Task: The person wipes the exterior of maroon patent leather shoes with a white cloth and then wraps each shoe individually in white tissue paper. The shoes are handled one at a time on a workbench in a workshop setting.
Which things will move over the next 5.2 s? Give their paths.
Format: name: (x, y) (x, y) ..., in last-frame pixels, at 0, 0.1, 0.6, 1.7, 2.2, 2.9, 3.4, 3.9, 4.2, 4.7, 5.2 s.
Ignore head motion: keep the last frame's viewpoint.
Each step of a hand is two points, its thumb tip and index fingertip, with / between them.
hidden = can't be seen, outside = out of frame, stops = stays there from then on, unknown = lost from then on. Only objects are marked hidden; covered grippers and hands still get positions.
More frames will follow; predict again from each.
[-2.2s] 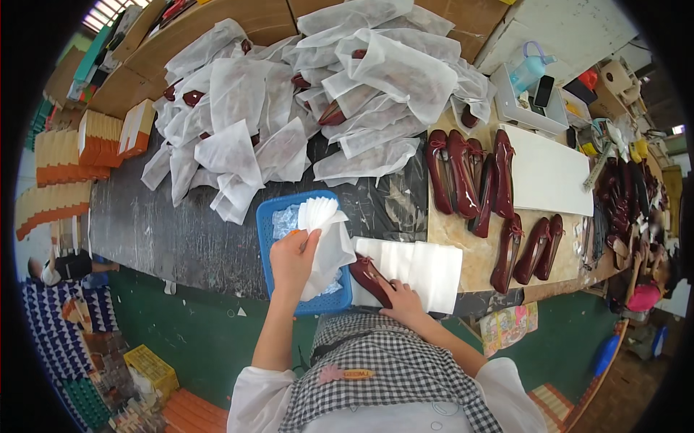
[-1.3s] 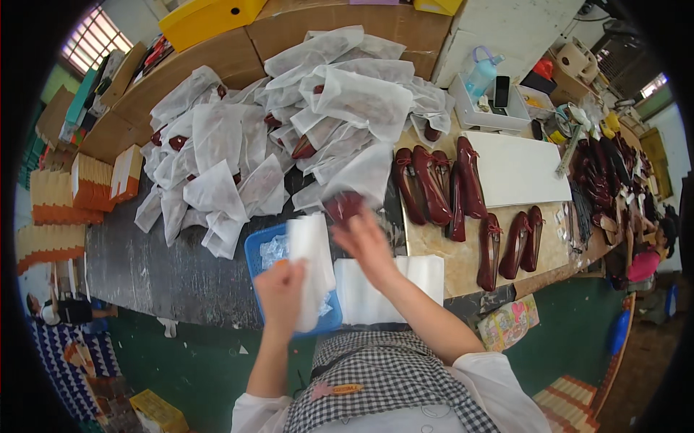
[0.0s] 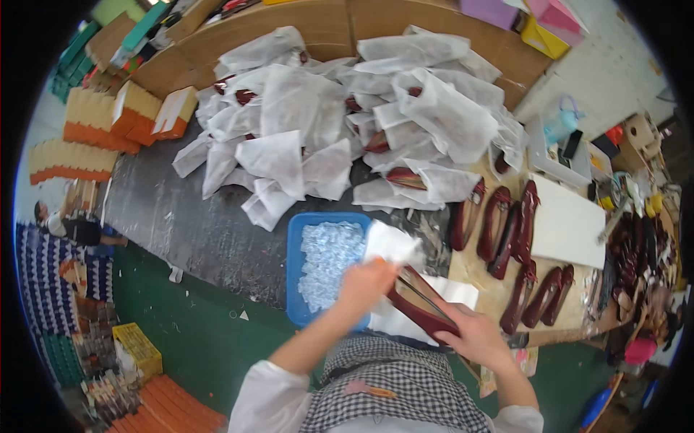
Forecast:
maroon patent shoe: (421, 303) (393, 288) hidden hidden hidden hidden hidden hidden hidden hidden hidden
maroon patent shoe: (493, 222) (493, 222) (493, 222) (493, 222) (468, 263) hidden hidden hidden hidden hidden hidden
maroon patent shoe: (526, 222) (526, 222) (526, 222) (526, 222) (526, 222) (526, 222) (505, 228) (419, 317) (419, 141) stops
bunch of white tissue sleeves: (391, 251) (361, 252) (350, 269) (363, 263) (372, 241) (331, 248) (382, 245) (379, 262) (353, 249) (386, 242) (397, 256)
left hand: (393, 271)/(380, 277) (382, 289)/(372, 298) (332, 257)/(320, 273) (344, 258)/(334, 274) (382, 235)/(369, 244) (318, 239)/(314, 255) (379, 236)/(363, 245) (413, 307)/(410, 306) (338, 242)/(331, 260) (405, 258)/(388, 268) (411, 261)/(407, 270)
right hand: (441, 328)/(437, 295) (399, 292)/(395, 261) (436, 250)/(445, 235) (419, 259)/(418, 256) (489, 296)/(487, 286) (378, 249)/(376, 246) (510, 248)/(512, 240) (433, 301)/(427, 296) (389, 229)/(387, 210) (441, 269)/(439, 264) (424, 273)/(421, 274)

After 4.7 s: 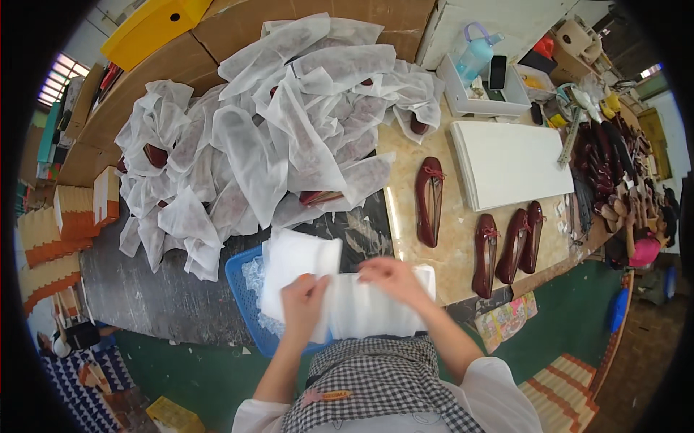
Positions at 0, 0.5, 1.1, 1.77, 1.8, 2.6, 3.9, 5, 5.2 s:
maroon patent shoe: (429, 201) (429, 201) (432, 200) (160, 274) (128, 268) hidden hidden hidden hidden
maroon patent shoe: (512, 247) (512, 247) (512, 247) (512, 247) (512, 247) (512, 247) (516, 245) (319, 109) (319, 109)
bunch of white tissue sleeves: (299, 271) (319, 277) (324, 274) (254, 341) (246, 347) (420, 295) (429, 301) (377, 335) (402, 324)
left hand: (325, 279)/(312, 294) (333, 278)/(335, 286) (332, 283)/(321, 294) (249, 345)/(255, 358) (232, 349)/(243, 360) (424, 305)/(413, 318) (419, 304)/(404, 325) (371, 338)/(377, 348) (389, 317)/(384, 336)
right hand: (371, 271)/(369, 266) (353, 284)/(352, 284) (424, 233)/(439, 211) (263, 321)/(258, 300) (250, 328)/(245, 308) (471, 282)/(482, 264) (508, 263)/(517, 248) (390, 338)/(384, 327) (447, 297)/(444, 288)

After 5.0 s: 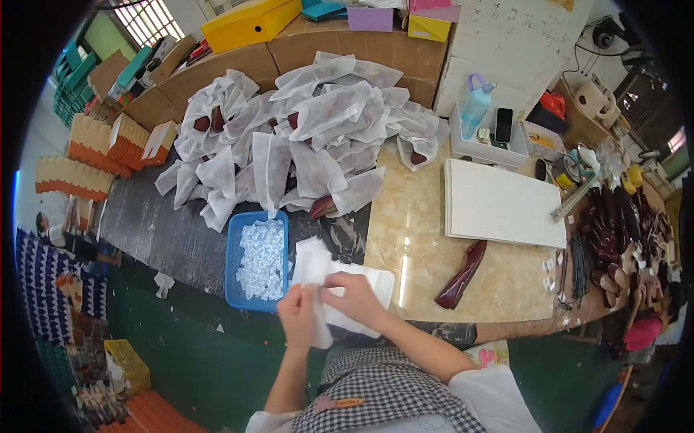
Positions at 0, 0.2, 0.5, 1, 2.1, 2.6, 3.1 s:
maroon patent shoe: (462, 275) (462, 275) (462, 271) (479, 283) (316, 130) (305, 102) (305, 102)
bunch of white tissue sleeves: (312, 287) (342, 297) (347, 273) (330, 286) (256, 298) (252, 275) (339, 289)
white tissue sleeve: hidden hidden hidden hidden (319, 117) (309, 95) (309, 95)
left hand: (306, 286)/(309, 299) (329, 278)/(319, 295) (351, 276)/(337, 287) (323, 275)/(310, 287) (236, 288)/(245, 295) (290, 275)/(285, 286) (373, 297)/(370, 297)
right hand: (322, 294)/(322, 286) (394, 296)/(395, 289) (434, 300)/(462, 280) (454, 304)/(478, 289) (304, 204)/(307, 185) (368, 298)/(366, 297) (392, 320)/(384, 309)

